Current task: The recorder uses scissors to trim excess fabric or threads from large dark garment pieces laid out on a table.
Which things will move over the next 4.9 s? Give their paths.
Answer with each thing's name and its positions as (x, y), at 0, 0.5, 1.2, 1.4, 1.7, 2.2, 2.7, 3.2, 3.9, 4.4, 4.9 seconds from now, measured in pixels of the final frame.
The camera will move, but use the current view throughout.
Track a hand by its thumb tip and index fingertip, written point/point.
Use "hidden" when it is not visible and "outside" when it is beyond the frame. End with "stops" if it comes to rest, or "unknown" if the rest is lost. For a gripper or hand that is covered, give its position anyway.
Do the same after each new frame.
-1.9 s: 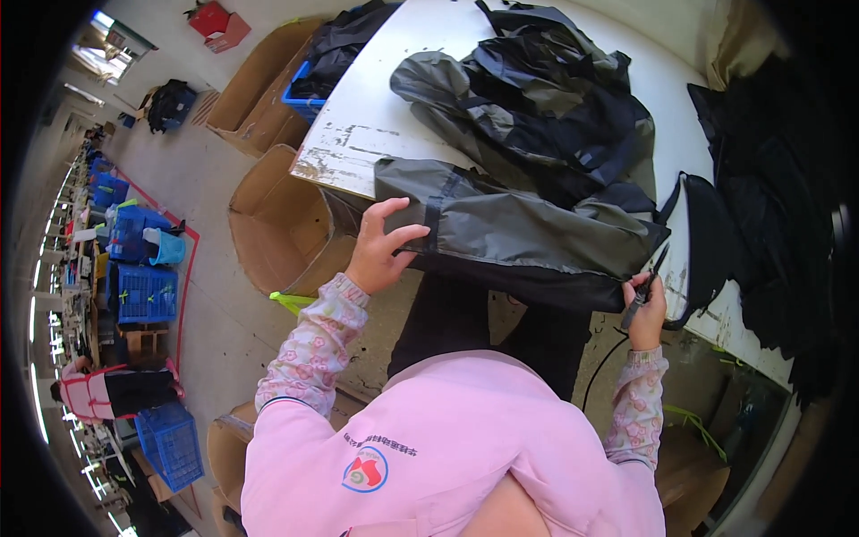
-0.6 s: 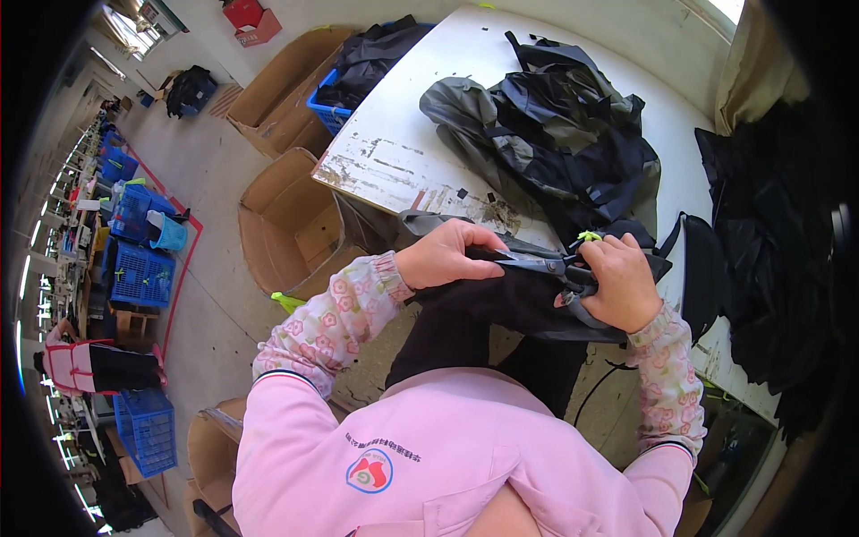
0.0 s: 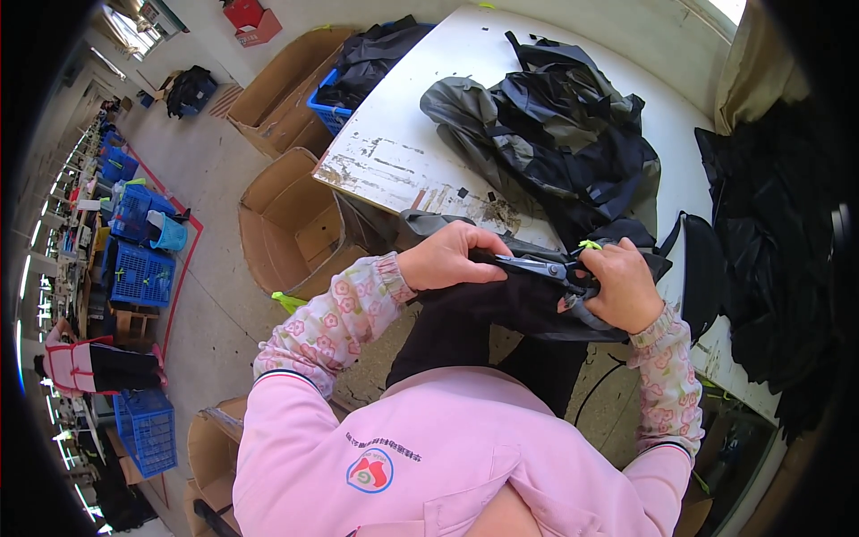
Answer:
scissors with dark wrapped handles: (554, 270) (551, 274) (649, 235) (629, 233) (597, 215) (626, 249) (662, 164) hidden hidden hidden hidden
olive and black fabric piece: (507, 282) (506, 284) (365, 224) (278, 194) (304, 231) (304, 231) (304, 231) (304, 231) (304, 231) (304, 231) hidden
olive and black fabric piece: (523, 145) (523, 145) (523, 145) (523, 145) (523, 145) (548, 153) (538, 77) (458, 239) (454, 233) (415, 264) (371, 226)
left hand: (498, 280)/(510, 269) (494, 282)/(504, 271) (181, 164)/(181, 157) (156, 179)/(153, 175) (375, 187)/(371, 162) (538, 122)/(533, 116) outside outside unknown
right hand: (588, 293)/(593, 274) (580, 297)/(588, 280) (625, 246)/(644, 245) (612, 230)/(629, 223) (596, 225)/(606, 217) (611, 249)/(624, 243) (610, 167)/(634, 164) (542, 225)/(546, 210) (449, 237)/(445, 223) (386, 258)/(380, 243) (442, 244)/(442, 228)

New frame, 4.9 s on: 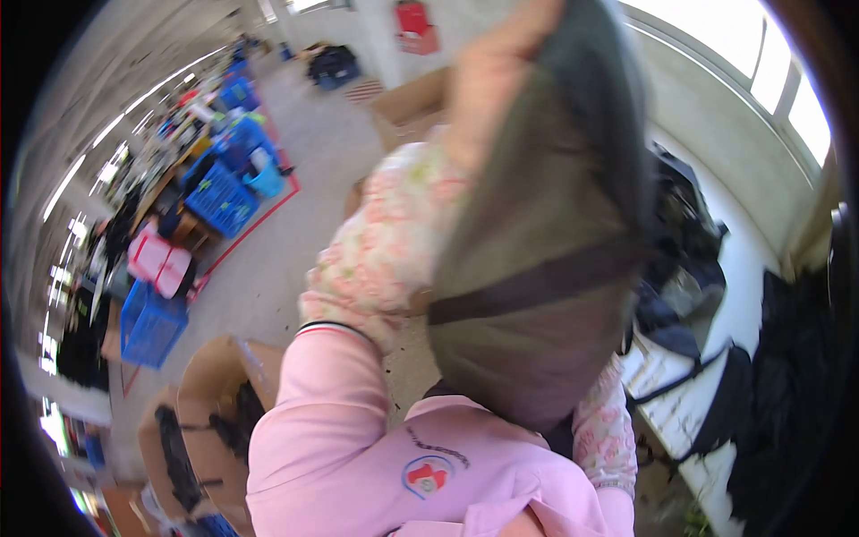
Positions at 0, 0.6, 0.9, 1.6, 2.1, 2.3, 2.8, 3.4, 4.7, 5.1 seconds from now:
scissors with dark wrapped handles: hidden (600, 269) (631, 283) (734, 444) (693, 457) (656, 424) (646, 415) (660, 417) (610, 347) (612, 354)
olive and black fabric piece: (544, 242) (479, 219) (512, 235) (611, 337) (621, 374) (608, 366) (599, 362) (593, 371) (574, 365) (574, 366)
left hand: (573, 22)/(597, 17) (557, 15)/(608, 8) (464, 8)/outside (547, 179)/(548, 180) (595, 306)/(603, 294) (566, 307)/(582, 292) (575, 313)/(585, 299) (561, 323)/(569, 307) (576, 339)/(582, 321) (575, 340)/(581, 321)
right hand: (548, 292)/(553, 279) (568, 271)/(574, 270) (600, 276)/(603, 275) (711, 439)/(717, 441) (681, 447)/(690, 451) (647, 429)/(661, 423) (640, 430)/(650, 418) (645, 421)/(658, 419) (599, 381)/(633, 367) (601, 384)/(632, 376)

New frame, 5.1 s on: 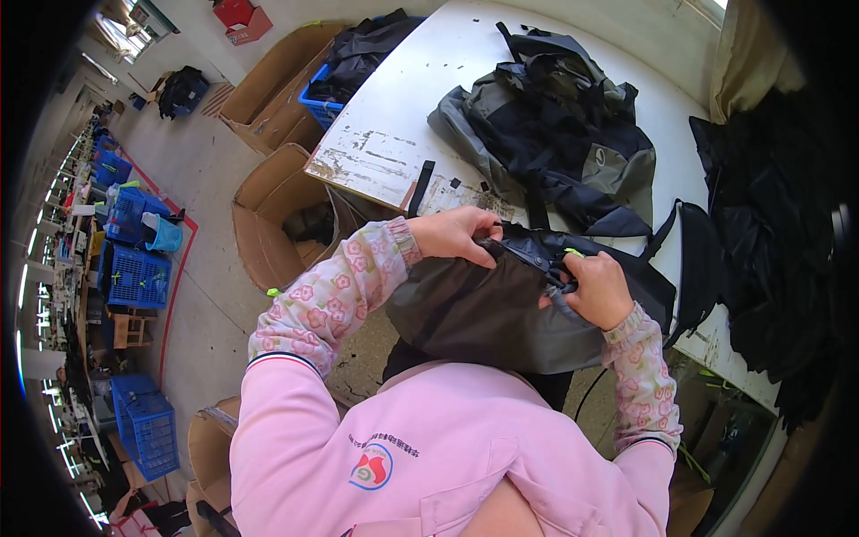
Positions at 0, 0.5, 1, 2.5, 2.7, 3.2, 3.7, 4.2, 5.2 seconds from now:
scissors with dark wrapped handles: (542, 266) (636, 282) (594, 315) (616, 308) (633, 256) (596, 218) (826, 285) (775, 241) (689, 193)
olive and black fabric piece: (503, 298) (522, 233) (540, 211) (452, 206) (322, 204) (308, 225) stops
olive and black fabric piece: (550, 154) (550, 154) (550, 154) (550, 154) (550, 154) (553, 144) (664, 220) (713, 327) (528, 273)
left hand: (493, 269)/(491, 245) (497, 124)/(496, 108) (527, 267)/(536, 257) (283, 139)/(285, 133) (164, 162)/(161, 162) (426, 197)/(438, 168) (471, 182)/(482, 164) (627, 339)/(654, 311) (398, 202)/(413, 202)
right hand: (544, 303)/(576, 281) (616, 286)/(636, 285) (586, 321)/(600, 310) (596, 306)/(613, 303) (611, 260)/(628, 258) (595, 231)/(602, 220) (791, 262)/(799, 260) unknown

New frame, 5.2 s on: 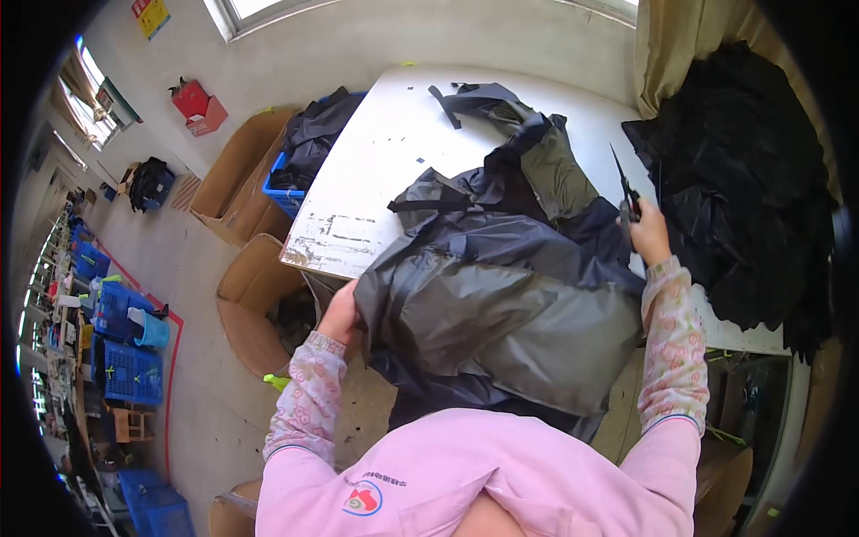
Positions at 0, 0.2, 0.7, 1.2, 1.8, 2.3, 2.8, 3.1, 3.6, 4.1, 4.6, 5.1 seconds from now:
scissors with dark wrapped handles: (627, 196) (598, 262) (576, 299) (609, 296) (590, 293) (498, 286) (488, 290) (501, 288) (532, 298) (534, 290) (538, 302) (547, 299)
olive and black fabric piece: (497, 315) (487, 318) (501, 307) (510, 320) (488, 321) (468, 328) (456, 332) (457, 334) (473, 325) (487, 327) stops
left hand: (367, 279)/(380, 276) (359, 271)/(358, 266) (418, 267)/(416, 256) (419, 273)/(414, 263) (428, 289)/(431, 277) (440, 297)/(443, 288) (442, 298)/(444, 291) (442, 300)/(444, 292) (437, 289)/(433, 279) (469, 295)/(466, 296) (465, 309)/(472, 300) (461, 302)/(467, 294)
right hand: (627, 207)/(636, 198) (586, 275)/(596, 265) (581, 318)/(582, 301) (594, 308)/(604, 299) (575, 306)/(593, 288) (510, 320)/(523, 278) (500, 320)/(520, 285) (514, 310)/(529, 288) (522, 312)/(533, 299) (525, 318)/(533, 308) (538, 328)/(552, 298) (557, 331)/(562, 290)

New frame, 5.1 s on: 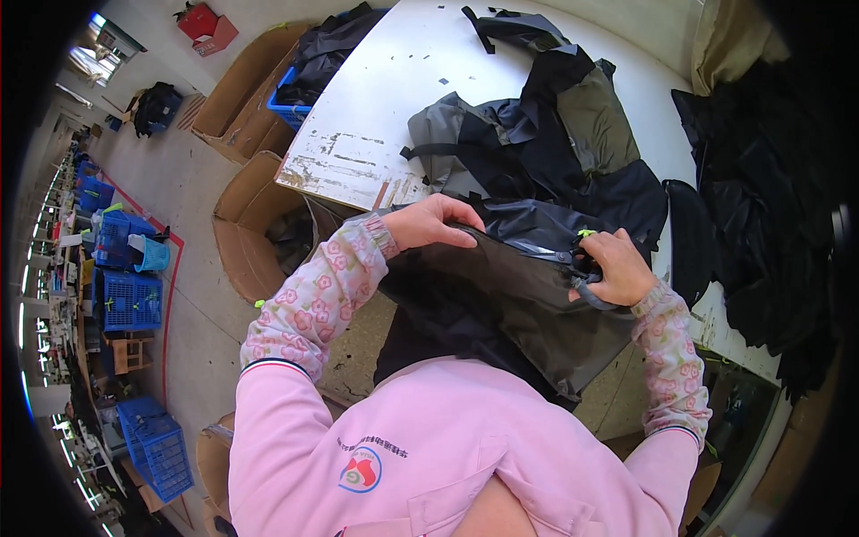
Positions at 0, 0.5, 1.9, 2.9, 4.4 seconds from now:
scissors with dark wrapped handles: (569, 262) (571, 267) (564, 261) (553, 260) (545, 261)
right hand: (574, 300)/(588, 256) (575, 306)/(594, 268) (568, 297)/(584, 257) (552, 293)/(570, 256) (544, 293)/(567, 264)

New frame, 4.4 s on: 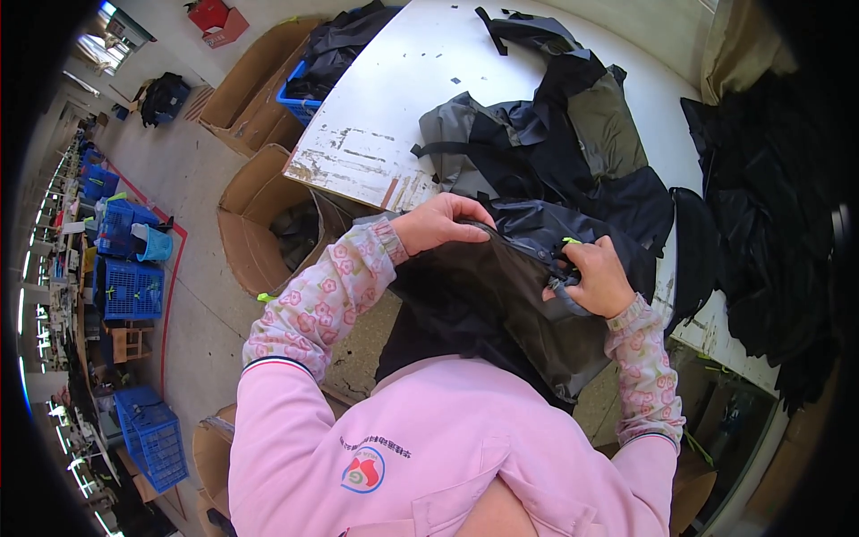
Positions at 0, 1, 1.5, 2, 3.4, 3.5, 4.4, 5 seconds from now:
scissors with dark wrapped handles: (552, 263) (549, 268) (546, 270) (542, 266) (529, 266) (530, 267) (535, 272) (536, 278)
left hand: (485, 238)/(494, 232) (485, 255)/(495, 241) (484, 258)/(490, 246) (488, 264)/(493, 251) (482, 270)/(483, 254) (481, 270)/(483, 253) (486, 274)/(488, 257) (486, 281)/(491, 259)
right hand: (550, 295)/(574, 267) (545, 297)/(571, 272) (540, 302)/(568, 276) (542, 305)/(571, 275) (533, 304)/(563, 275) (534, 303)/(564, 276) (538, 308)/(566, 279) (538, 312)/(569, 284)

